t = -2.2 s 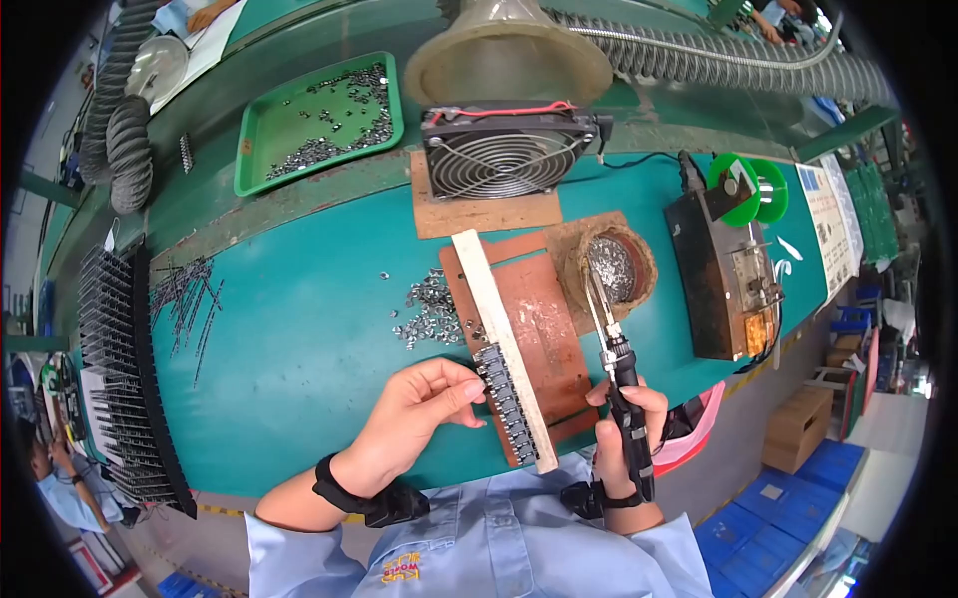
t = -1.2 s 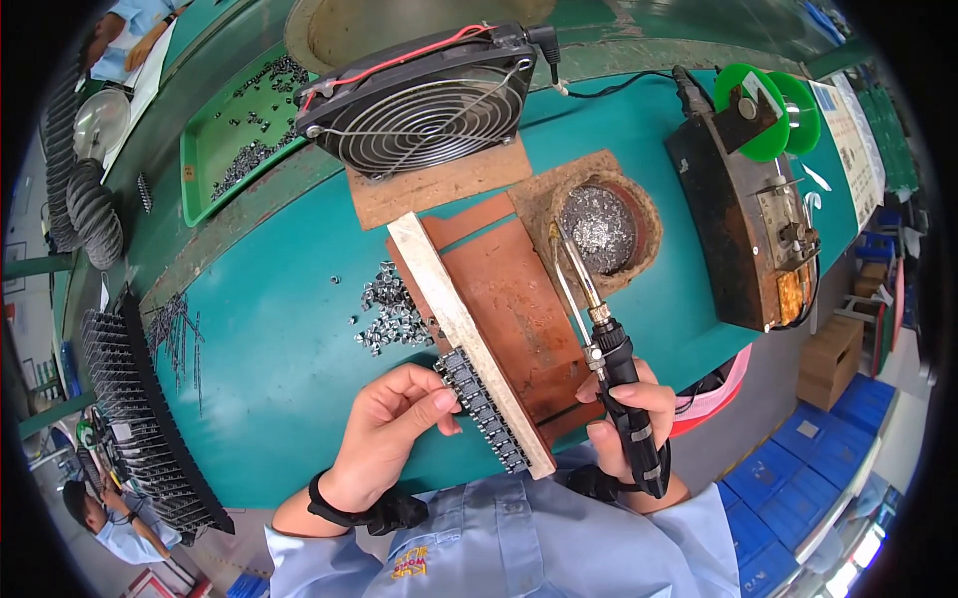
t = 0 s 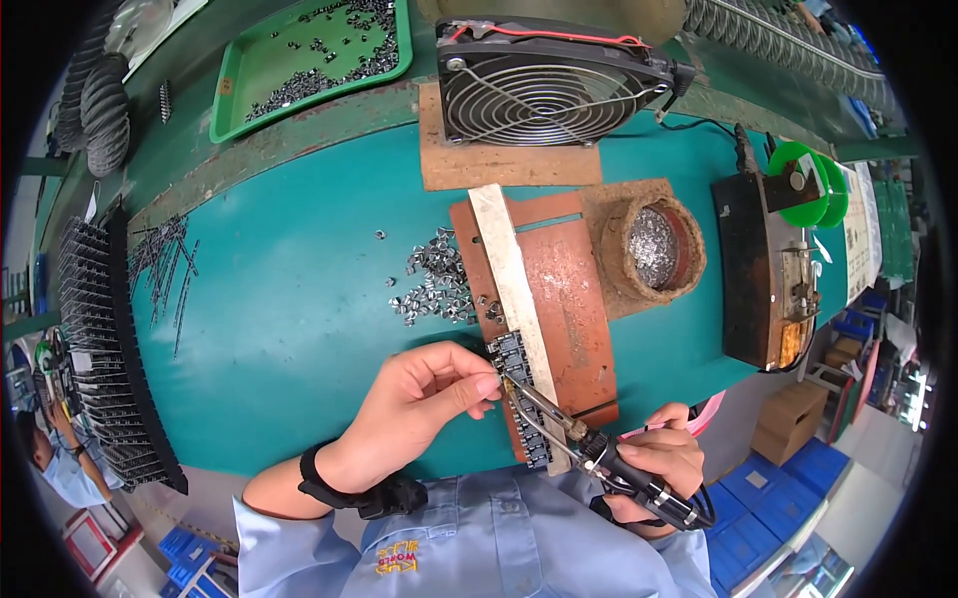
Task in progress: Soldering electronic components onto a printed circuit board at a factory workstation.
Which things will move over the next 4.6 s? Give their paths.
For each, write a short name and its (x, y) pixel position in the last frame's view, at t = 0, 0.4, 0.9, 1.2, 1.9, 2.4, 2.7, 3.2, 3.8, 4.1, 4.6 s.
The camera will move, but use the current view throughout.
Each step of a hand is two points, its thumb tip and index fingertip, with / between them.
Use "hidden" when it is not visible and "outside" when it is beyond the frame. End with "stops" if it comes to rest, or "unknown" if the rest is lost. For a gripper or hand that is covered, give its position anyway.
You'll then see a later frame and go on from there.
black soldering iron with solder feed tube: (600, 453) (603, 453) (604, 454) (624, 454) (647, 379) (647, 385) (645, 380) (652, 366) (569, 390) stops
small metal component: hidden hidden hidden hidden (384, 275) (436, 359) (471, 425) (493, 436) (502, 466) stops
left hand: (489, 383)/(496, 383) (490, 382)/(495, 384) (489, 383)/(496, 383) (490, 382)/(497, 382) (376, 279)/(363, 276) (429, 355)/(418, 346) (465, 433)/(461, 417) (478, 440)/(490, 427) (488, 464)/(489, 457) stops
right hand: (597, 499)/(621, 452) (605, 504)/(624, 447) (607, 505)/(623, 452) (612, 495)/(640, 445) (644, 433)/(662, 374) (634, 431)/(661, 380) (631, 428)/(660, 382) (620, 424)/(660, 380) (516, 470)/(561, 457) stops

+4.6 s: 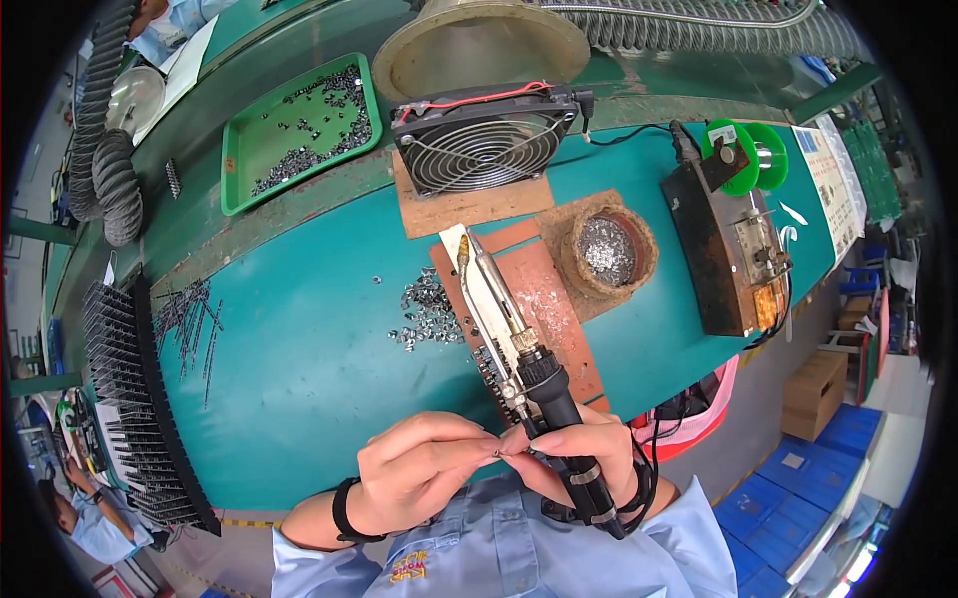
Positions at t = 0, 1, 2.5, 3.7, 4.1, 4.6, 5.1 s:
black soldering iron with solder feed tube: (545, 377) (537, 377) (617, 353) (609, 448) (597, 450) (600, 450) (614, 446)
small metal component: (498, 451) (495, 444) (488, 399) (494, 398) stops
left hand: (486, 455)/(488, 445) (484, 451)/(485, 437) (479, 399)/(466, 383) (484, 398)/(468, 387) stops
right hand: (510, 461)/(541, 432) (515, 455)/(548, 415) (592, 394)/(614, 373) (608, 498)/(633, 446) (600, 489)/(612, 452) (606, 490)/(618, 452) (611, 488)/(629, 444)

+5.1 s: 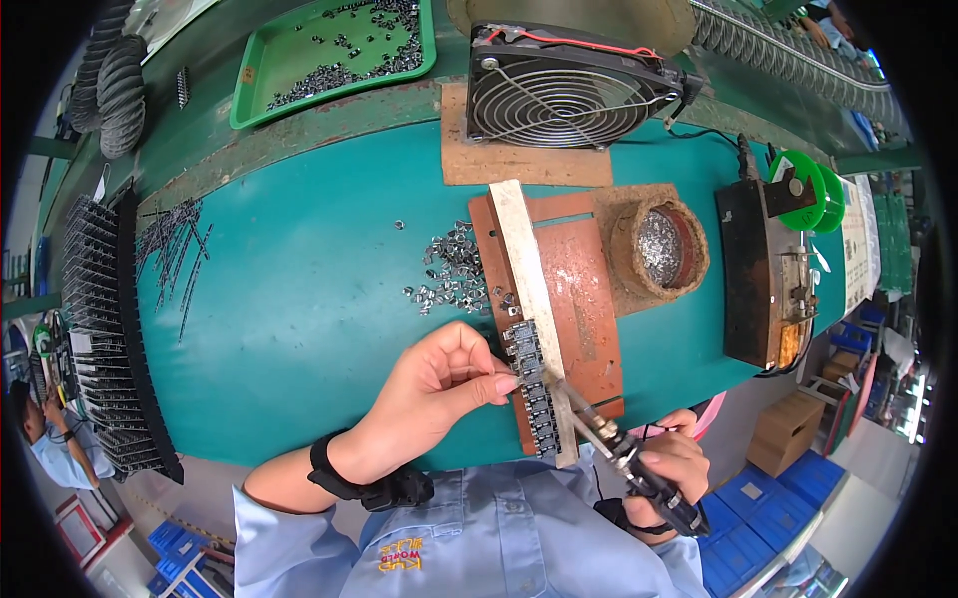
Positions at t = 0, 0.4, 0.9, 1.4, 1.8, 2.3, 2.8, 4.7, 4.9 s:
black soldering iron with solder feed tube: (627, 454) (649, 377) (651, 378) (641, 378) (640, 379) (639, 381) (638, 379) (613, 462) (635, 458)
small metal component: hidden hidden (382, 274) (393, 305) (475, 398) (500, 390) (510, 393) hidden (519, 394)
left hand: (507, 383)/(486, 372) (509, 383)/(489, 374) (377, 293)/(372, 276) (387, 317)/(389, 300) (467, 401)/(477, 392) (491, 388)/(485, 371) (502, 391)/(493, 374) unknown
right hand: (615, 497)/(644, 455) (636, 428)/(668, 384) (634, 425)/(662, 378) (621, 418)/(655, 378) (620, 420)/(653, 384) (620, 428)/(654, 385) (618, 429)/(652, 386) (616, 507)/(634, 467) (625, 494)/(650, 453)

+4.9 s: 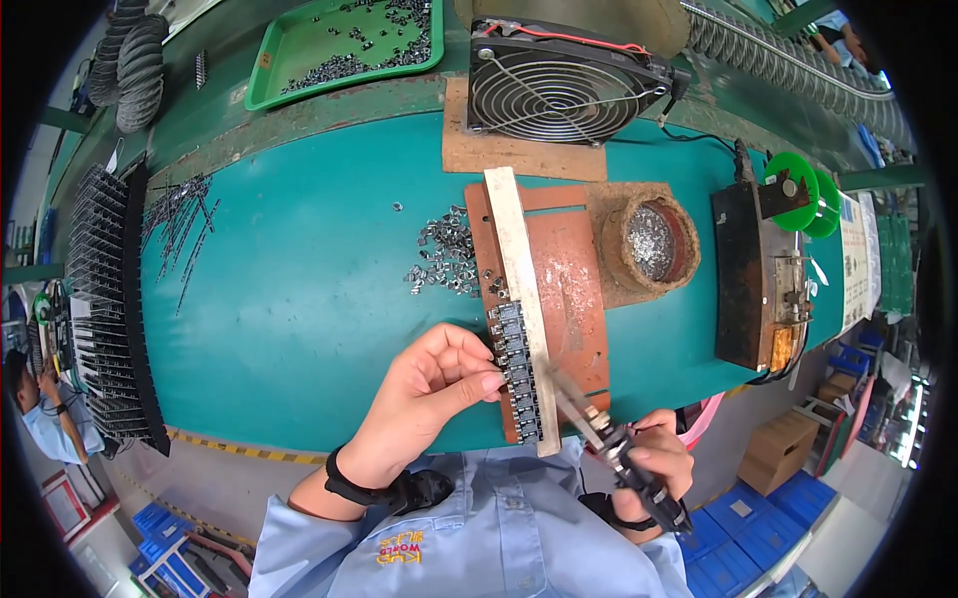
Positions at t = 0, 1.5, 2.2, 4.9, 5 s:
black soldering iron with solder feed tube: (620, 453) (657, 360) (652, 364) (646, 425) (665, 400)
small metal component: hidden (432, 341) (493, 387) (506, 390) (507, 389)
left hand: (494, 379)/(487, 358) (418, 351)/(416, 344) (484, 386)/(480, 375) (496, 389)/(486, 381) (496, 388)/(486, 381)
right hand: (607, 490)/(635, 448) (627, 401)/(670, 367) (622, 399)/(667, 368) (625, 484)/(651, 440) (652, 450)/(677, 400)

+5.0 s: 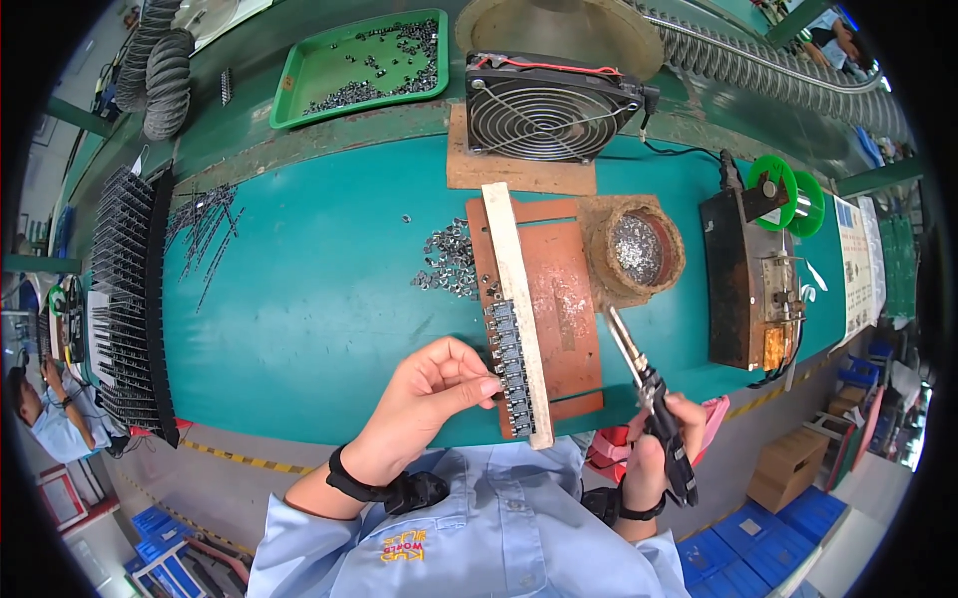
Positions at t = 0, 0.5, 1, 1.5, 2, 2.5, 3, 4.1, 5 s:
black soldering iron with solder feed tube: (654, 396) (634, 355) (624, 354) (623, 354) (622, 353) (621, 352) (627, 402) (596, 464) (662, 350)
small metal component: hidden hidden (415, 283) (478, 402) (495, 399) (495, 399) (500, 399) stops
left hand: (491, 383)/(482, 376) (432, 376)/(430, 361) (402, 291)/(400, 278) (468, 409)/(475, 398) (485, 398)/(482, 359) (486, 398)/(481, 353) (492, 398)/(488, 365) (497, 397)/(488, 373) (493, 398)/(487, 376)
right hand: (642, 444)/(668, 398) (623, 398)/(651, 355) (609, 395)/(639, 360) unknown

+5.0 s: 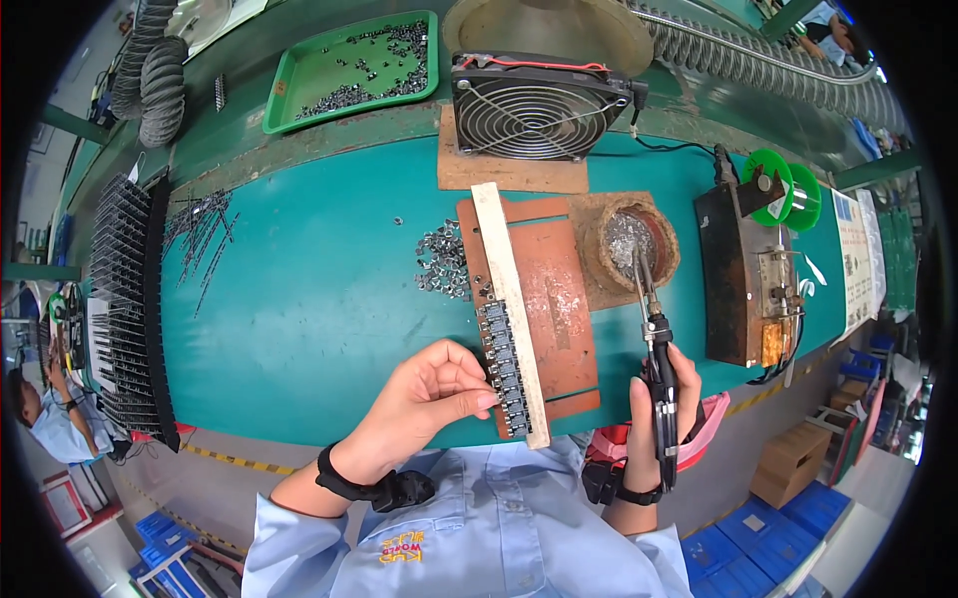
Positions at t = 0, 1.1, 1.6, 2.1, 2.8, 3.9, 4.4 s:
black soldering iron with solder feed tube: (659, 347) (577, 392) (570, 393) (604, 378) (600, 379) (613, 393) (585, 479)
small metal component: hidden (399, 286) (451, 387) (471, 408) (476, 403) (481, 404) (485, 408)
left hand: (487, 398)/(481, 375) (391, 294)/(386, 291) (434, 393)/(441, 382) (460, 412)/(459, 403) (468, 402)/(462, 389) (474, 405)/(466, 386) (477, 408)/(469, 388)
right hand: (634, 381)/(668, 348) (535, 449)/(568, 417) (515, 451)/(558, 416) (541, 439)/(596, 400) (548, 432)/(591, 403) (594, 476)/(624, 402) (581, 519)/(608, 477)

